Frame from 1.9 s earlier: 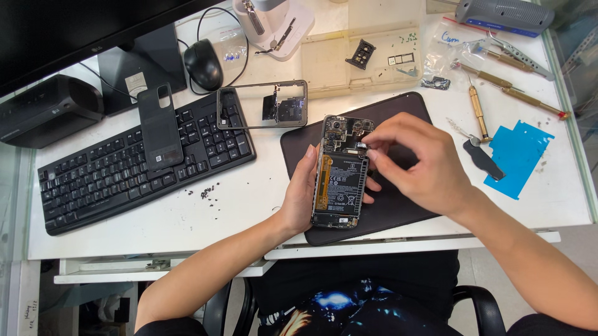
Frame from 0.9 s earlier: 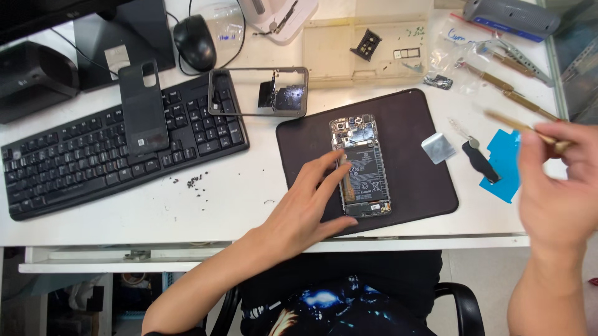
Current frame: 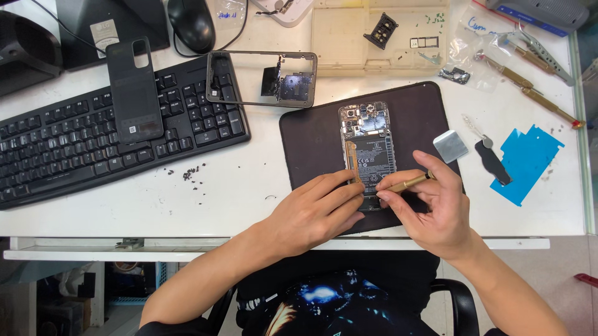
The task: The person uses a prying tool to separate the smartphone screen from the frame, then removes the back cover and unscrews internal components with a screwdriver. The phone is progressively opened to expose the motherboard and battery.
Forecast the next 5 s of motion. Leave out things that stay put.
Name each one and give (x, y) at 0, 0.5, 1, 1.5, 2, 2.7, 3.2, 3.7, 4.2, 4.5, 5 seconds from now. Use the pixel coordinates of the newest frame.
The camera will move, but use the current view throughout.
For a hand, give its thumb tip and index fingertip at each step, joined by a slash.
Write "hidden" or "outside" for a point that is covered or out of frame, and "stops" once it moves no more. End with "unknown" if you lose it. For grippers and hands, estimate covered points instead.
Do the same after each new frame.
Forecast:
gold precision screwdriver: (409, 183) (407, 185) (404, 189) (378, 205) hidden hidden hidden (427, 211) (491, 182) (498, 181) (504, 179)
left hand: (358, 218)/(358, 197) (357, 221)/(358, 201) (357, 223)/(356, 202) (356, 221)/(356, 202) (355, 217)/(356, 197) (358, 221)/(357, 201) (361, 214)/(365, 190) (367, 210)/(364, 199) (372, 199)/(364, 195) (380, 193)/(377, 176) (390, 134)/(400, 124)
right hand: (387, 194)/(417, 153) (390, 195)/(421, 154) (390, 196)/(423, 155) (366, 213)/(390, 204) (378, 220)/(349, 185) (385, 217)/(352, 163) (381, 214)/(358, 166) (407, 215)/(395, 163) (463, 178)/(503, 133) (465, 177)/(508, 134) (474, 175)/(519, 143)

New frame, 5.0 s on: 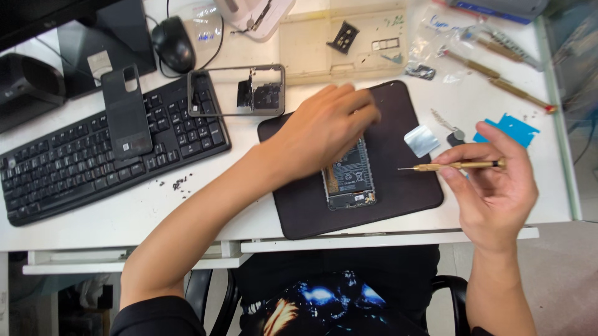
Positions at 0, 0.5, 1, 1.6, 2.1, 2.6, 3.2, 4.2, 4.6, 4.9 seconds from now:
gold precision screwdriver: (456, 165) (415, 189) (412, 192) (424, 184) (424, 187) (421, 187) (433, 189) (370, 206) (363, 215) (364, 217)
small black loudspeaker module: (344, 201) (344, 201) hidden hidden hidden hidden (295, 160) (297, 165) stops
left hand: (361, 133)/(368, 122) (356, 209)/(351, 188) (364, 208)/(356, 192) (346, 207)/(346, 202) (350, 203)/(350, 195) (355, 201)/(351, 191) (291, 163)/(285, 156) (338, 215)/(333, 192) stops
right hand: (445, 166)/(482, 131) (405, 190)/(433, 156) (403, 192)/(424, 164) (416, 182)/(441, 154) (415, 185)/(439, 155) (412, 186)/(436, 156) (428, 182)/(442, 145) (375, 204)/(365, 195) (382, 207)/(365, 196) (376, 208)/(366, 196)

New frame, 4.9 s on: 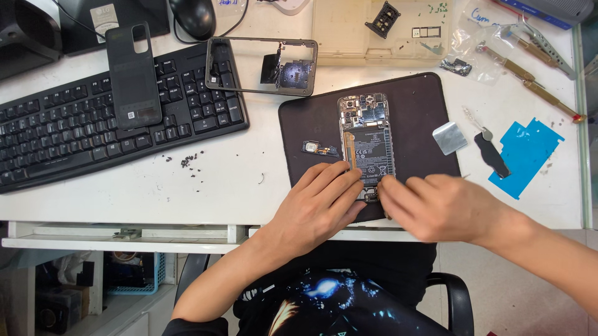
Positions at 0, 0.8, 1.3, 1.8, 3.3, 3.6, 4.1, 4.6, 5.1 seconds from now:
gold precision screwdriver: (386, 208) (397, 177) (400, 176) (399, 203) (403, 206) (388, 198) (386, 196) (416, 207) (396, 201)
right hand: (399, 200)/(389, 186) (386, 187)/(381, 176) (384, 191)/(380, 174) (401, 201)/(394, 189) (389, 193)/(397, 195) (383, 200)/(392, 194) (389, 200)/(394, 196) (399, 196)/(403, 182) (390, 202)/(397, 189)

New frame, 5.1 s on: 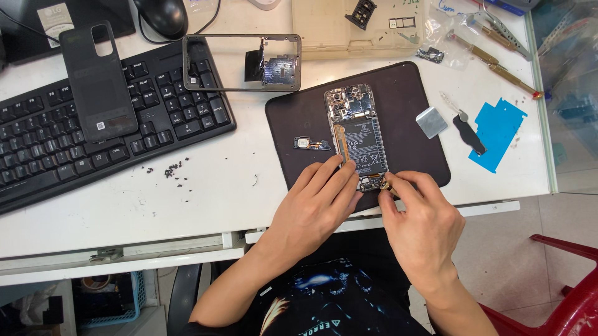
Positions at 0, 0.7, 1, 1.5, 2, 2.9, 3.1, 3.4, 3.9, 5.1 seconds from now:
gold precision screwdriver: (392, 189) (397, 190) (410, 188) (406, 187) (409, 186) (407, 188) (405, 189) (406, 189) (409, 191) (393, 198)
left hand: (358, 197)/(353, 175) (361, 199)/(356, 178) (368, 200)/(360, 182) (368, 194)/(365, 180) (368, 198)/(365, 179) (360, 197)/(366, 180) (368, 195)/(365, 181) (370, 194)/(364, 180) (360, 202)/(369, 180) (362, 198)/(359, 179)
right hand: (386, 191)/(391, 178) (389, 190)/(391, 173) (388, 183)/(392, 169) (389, 182)/(392, 168) (391, 181)/(394, 167) (389, 182)/(394, 167) (388, 183)/(393, 167) (389, 183)/(393, 169) (391, 183)/(395, 166) (398, 191)/(388, 181)

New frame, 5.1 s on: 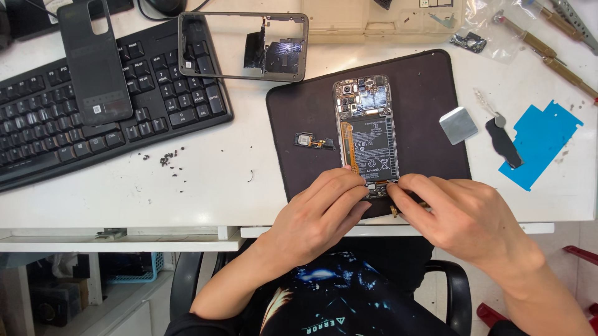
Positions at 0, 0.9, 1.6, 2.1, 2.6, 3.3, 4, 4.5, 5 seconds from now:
gold precision screwdriver: (404, 208) (474, 206) (436, 213) (443, 211) (449, 214) (467, 213) (424, 204) (421, 218) (419, 216)
left hand: (366, 208)/(364, 188) (370, 207)/(369, 190) (389, 196)/(388, 185) (391, 194)/(394, 181) (396, 171)/(394, 164) (369, 204)/(367, 188) (366, 210)/(367, 192) stops
right hand: (411, 201)/(401, 189) (512, 206)/(462, 197) (419, 205)/(458, 201) (422, 206)/(464, 201) (426, 207)/(473, 199) (448, 207)/(509, 195) (412, 203)/(437, 198) (406, 210)/(441, 213) (406, 207)/(437, 211)

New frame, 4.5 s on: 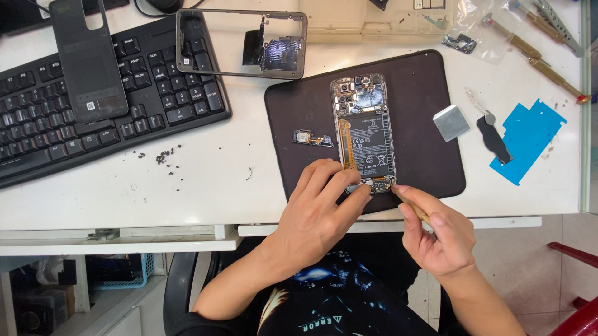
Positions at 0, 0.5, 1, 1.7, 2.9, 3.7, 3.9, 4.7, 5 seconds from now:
gold precision screwdriver: (419, 211) (417, 210) (442, 166) (432, 150) (426, 147) (425, 150) (429, 155) (437, 169) (428, 158)
right hand: (404, 205)/(439, 205) (404, 201)/(435, 203) (431, 164)/(463, 128) (427, 145)/(443, 107) (415, 143)/(431, 109) (416, 142)/(435, 129) (419, 147)/(442, 136) (434, 170)/(430, 163) (426, 163)/(414, 162)

